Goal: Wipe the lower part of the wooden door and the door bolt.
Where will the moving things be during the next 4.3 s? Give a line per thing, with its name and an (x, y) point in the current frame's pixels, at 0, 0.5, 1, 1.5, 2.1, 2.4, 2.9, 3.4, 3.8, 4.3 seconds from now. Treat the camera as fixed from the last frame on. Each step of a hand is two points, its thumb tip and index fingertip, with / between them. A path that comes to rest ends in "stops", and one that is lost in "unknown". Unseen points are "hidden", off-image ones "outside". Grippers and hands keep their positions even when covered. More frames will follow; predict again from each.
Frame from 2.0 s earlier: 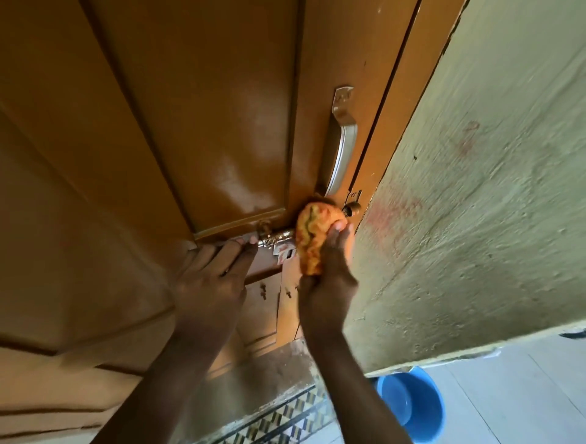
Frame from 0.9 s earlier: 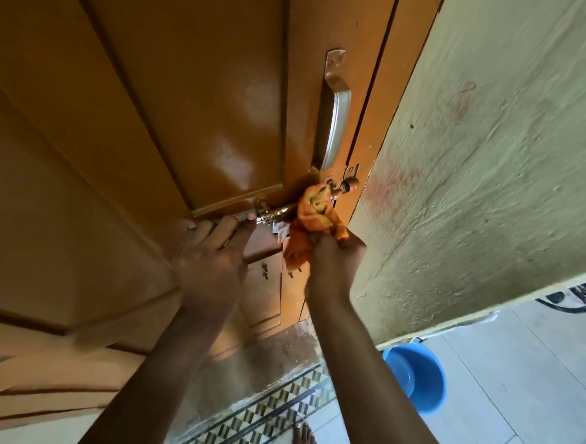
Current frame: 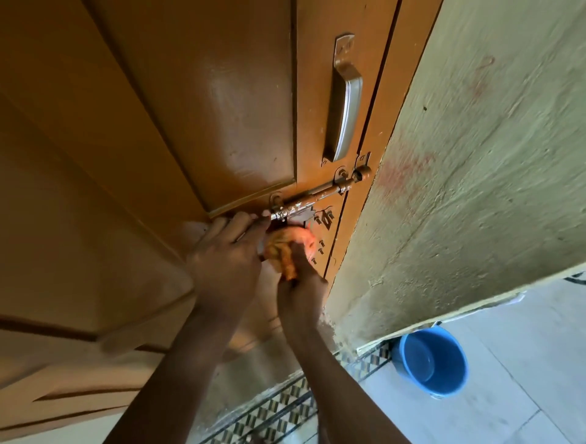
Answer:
orange patterned cloth: (289, 248) (295, 245) (295, 232) (298, 239) (291, 240) (293, 238) (299, 258) (293, 240) (297, 231) (310, 204)
right hand: (296, 269)/(290, 246) (301, 255)/(289, 248) (293, 254)/(278, 247) (292, 255)/(279, 249) (281, 257)/(276, 238) (278, 251)/(281, 230) (303, 260)/(291, 258) (292, 258)/(278, 247) (296, 245)/(280, 241) (302, 223)/(317, 190)

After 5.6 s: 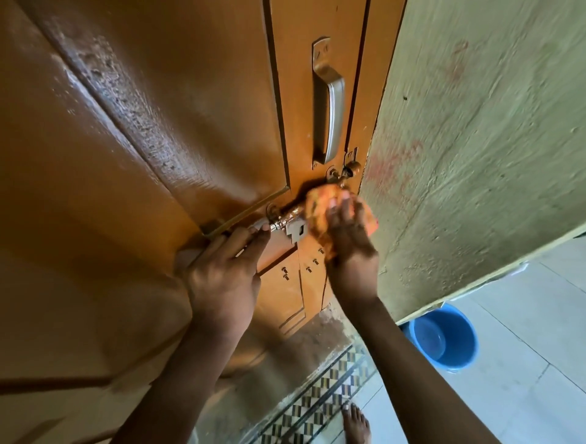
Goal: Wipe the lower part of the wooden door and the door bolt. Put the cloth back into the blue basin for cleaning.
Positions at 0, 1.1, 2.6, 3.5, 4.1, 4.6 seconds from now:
orange patterned cloth: (335, 214) (316, 286) (453, 352) (548, 297) (435, 336) (423, 333)
left hand: (239, 261)/(256, 227) (267, 276)/(274, 281) (407, 339)/(408, 334) (552, 320)/(530, 305) (432, 336)/(431, 337) (429, 338)/(422, 336)
right hand: (333, 238)/(331, 207) (332, 306)/(307, 271) (479, 327)/(484, 313) (552, 284)/(546, 272) (434, 328)/(433, 326) (428, 325)/(424, 326)

